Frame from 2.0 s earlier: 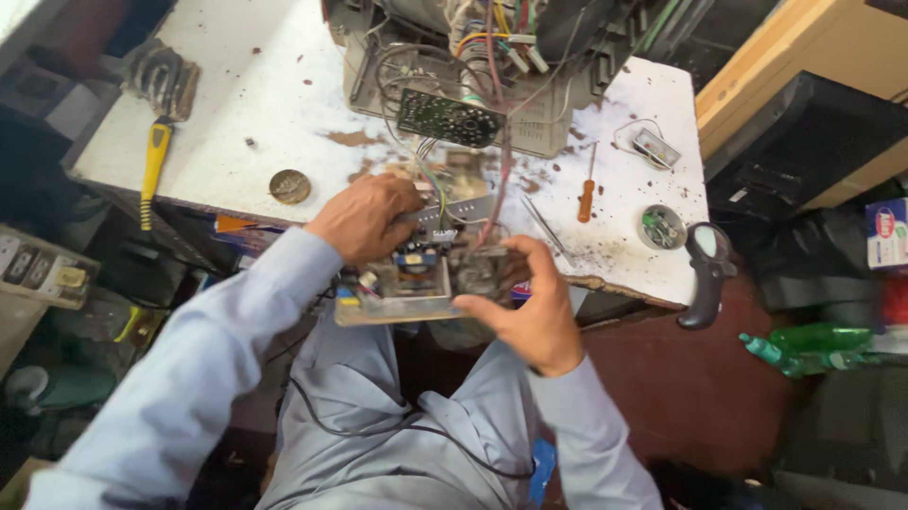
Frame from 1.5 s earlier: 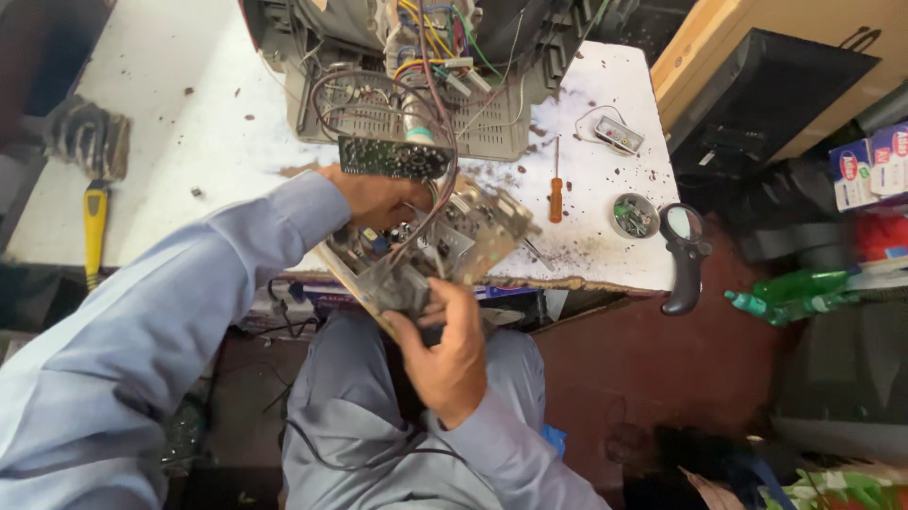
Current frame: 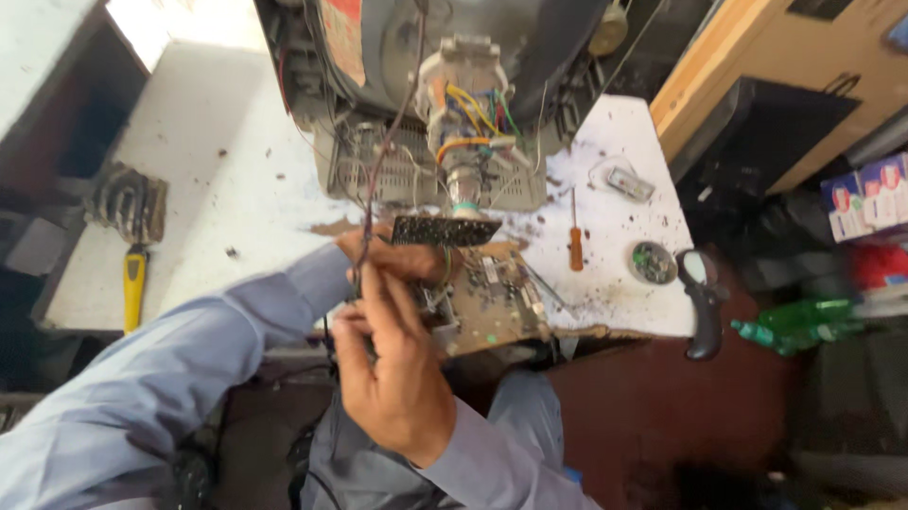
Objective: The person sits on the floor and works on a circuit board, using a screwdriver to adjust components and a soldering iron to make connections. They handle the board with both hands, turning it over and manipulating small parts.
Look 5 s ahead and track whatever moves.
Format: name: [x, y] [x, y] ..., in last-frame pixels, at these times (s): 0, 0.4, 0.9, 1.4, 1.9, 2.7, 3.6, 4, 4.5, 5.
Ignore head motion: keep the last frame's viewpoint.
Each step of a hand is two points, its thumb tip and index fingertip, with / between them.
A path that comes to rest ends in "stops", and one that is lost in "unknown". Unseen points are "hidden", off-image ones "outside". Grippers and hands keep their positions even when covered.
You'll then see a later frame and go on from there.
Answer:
brown circuit board: [457, 297] [427, 311] [450, 318] [422, 324] [422, 324] [438, 311] [431, 282] [440, 287] [425, 295] [430, 295]
left hand: [421, 284]/[433, 280] [419, 276]/[437, 272] [356, 277]/[363, 254] [383, 421]/[374, 411] [468, 395]/[474, 377] [416, 288]/[413, 275] [417, 261]/[405, 255] [417, 263]/[404, 259] [404, 249]/[396, 252] [412, 263]/[403, 257]
right hand: [339, 323]/[362, 248] [470, 333]/[467, 321] [640, 338]/[643, 326] [623, 303]/[626, 297] [528, 354]/[530, 349] [449, 296]/[448, 278] [443, 290]/[424, 276] [452, 293]/[438, 279] [444, 302]/[431, 282] [448, 303]/[432, 284]

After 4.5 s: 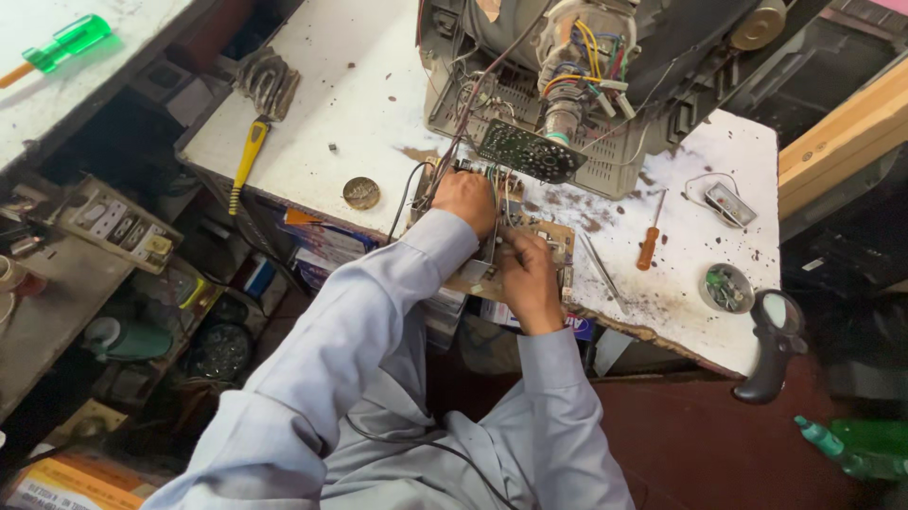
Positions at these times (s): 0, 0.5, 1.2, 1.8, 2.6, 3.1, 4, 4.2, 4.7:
right hand: [506, 251]/[501, 229] [509, 253]/[502, 231] [510, 254]/[506, 230] [506, 254]/[506, 227] [506, 253]/[504, 227] [502, 253]/[504, 225] [504, 255]/[502, 226] [534, 287]/[531, 276] [447, 275]/[456, 257]

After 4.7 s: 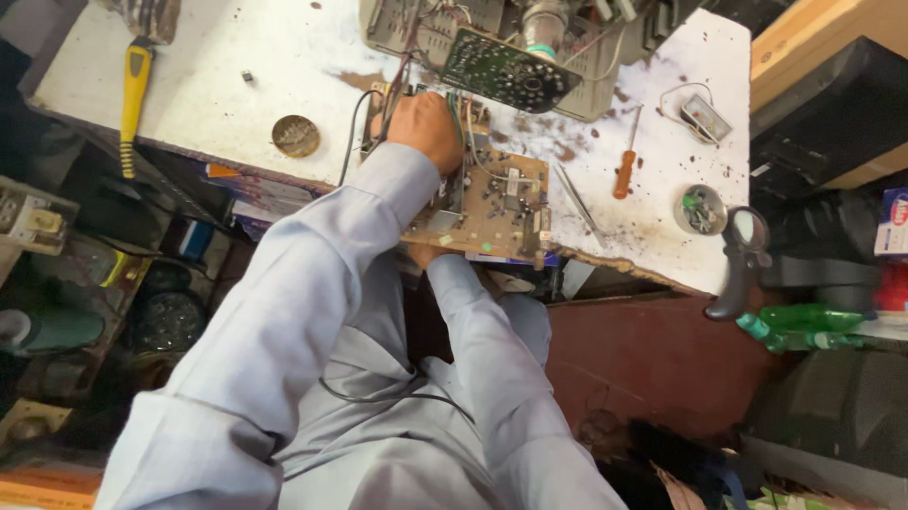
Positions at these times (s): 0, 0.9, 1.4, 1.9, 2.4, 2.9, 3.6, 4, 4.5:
brown circuit board: [464, 188] [474, 193] [474, 192] [492, 193] [493, 180] [453, 106] [379, 148] [412, 197] [426, 193]
green-handled screwdriver: outside outside outside outside outside outside [299, 266] [547, 221] [502, 192]
wooden drawer of parts: hidden [428, 268] [448, 273] hidden hidden hidden hidden [402, 260] [402, 260]
left hand: [443, 126]/[438, 125] [451, 124]/[450, 127] [449, 131]/[448, 131] [462, 126]/[457, 120] [452, 131]/[448, 129] [328, 119]/[323, 120] [362, 133]/[353, 138] [396, 147]/[377, 143] [410, 126]/[385, 137]
right hand: [403, 224]/[410, 202] [418, 282]/[421, 270] [348, 221]/[353, 207] [424, 245]/[437, 226] [379, 435]/[378, 416] outside [307, 218]/[317, 139] [595, 235]/[611, 223] [551, 197]/[562, 192]

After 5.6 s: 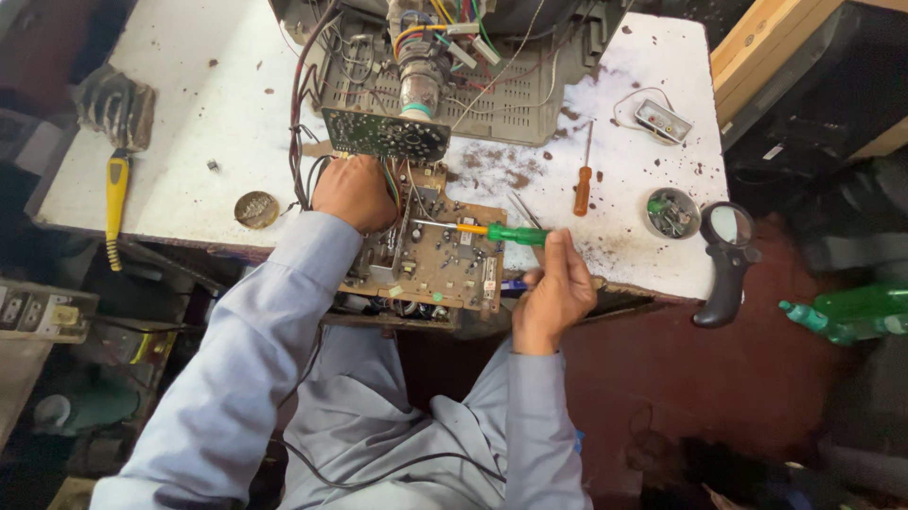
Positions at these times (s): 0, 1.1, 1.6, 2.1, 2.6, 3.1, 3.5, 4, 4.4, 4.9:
green-handled screwdriver: [490, 231] [486, 233] [483, 235] [483, 233] [474, 238] [466, 239] stops
left hand: [386, 189]/[372, 195] [390, 197]/[377, 196] [383, 198]/[376, 193] [385, 198]/[376, 193] [402, 176]/[389, 188] [396, 182]/[397, 183] [400, 190]/[401, 190] [396, 194]/[395, 188] stops
right hand: [560, 235]/[559, 230] [557, 233]/[563, 252] [558, 229]/[559, 251] [555, 229]/[558, 249] [555, 236]/[560, 251] [553, 238]/[556, 252] [550, 237]/[556, 250] [553, 238]/[557, 253] [555, 237]/[553, 256] [556, 226]/[561, 247]

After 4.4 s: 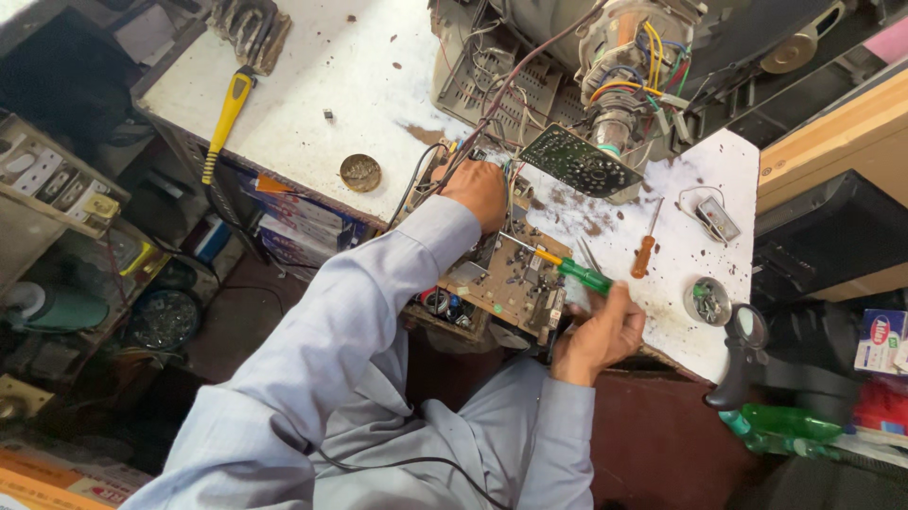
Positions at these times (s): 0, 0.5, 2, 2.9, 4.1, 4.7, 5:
right hand: [622, 287]/[614, 304] [625, 278]/[622, 298] [635, 283]/[626, 306] [639, 276]/[633, 304] [629, 278]/[631, 297] stops

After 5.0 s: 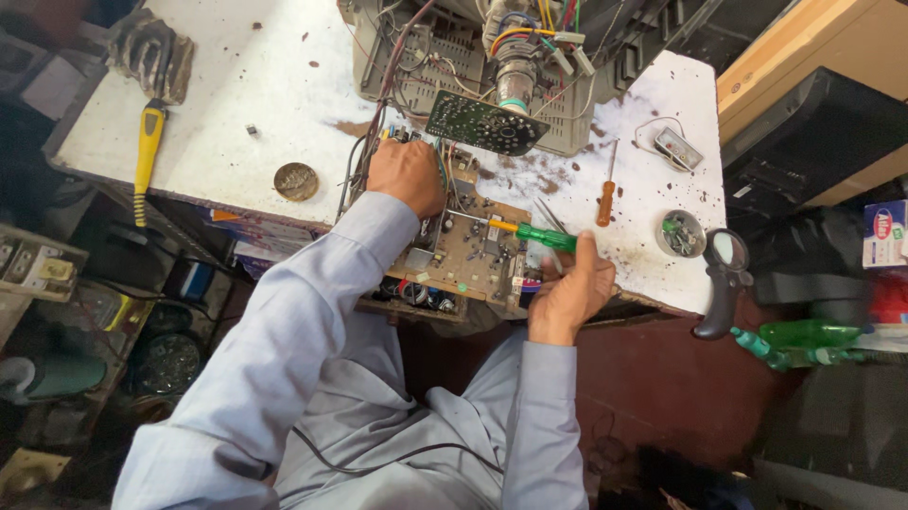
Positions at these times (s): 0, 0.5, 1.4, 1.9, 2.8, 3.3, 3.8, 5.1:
brown circuit board: [440, 231] [441, 232] [442, 232] [444, 233] [441, 236] [443, 233] [439, 233] [420, 232]
wooden drawer of parts: [414, 299] [414, 299] [414, 299] [414, 299] [414, 299] [414, 299] [414, 299] [386, 295]
left hand: [426, 180]/[417, 178] [424, 183]/[417, 180] [430, 180]/[422, 180] [430, 177]/[422, 178] [427, 180]/[420, 186] [429, 184]/[420, 181] [426, 180]/[423, 177] [424, 329]/[412, 317]
right hand: [587, 237]/[588, 255] [579, 241]/[587, 254] [593, 240]/[585, 254] [593, 233]/[589, 265] [581, 234]/[589, 257] [576, 237]/[585, 248] [581, 235]/[588, 259] [564, 238]/[579, 245]

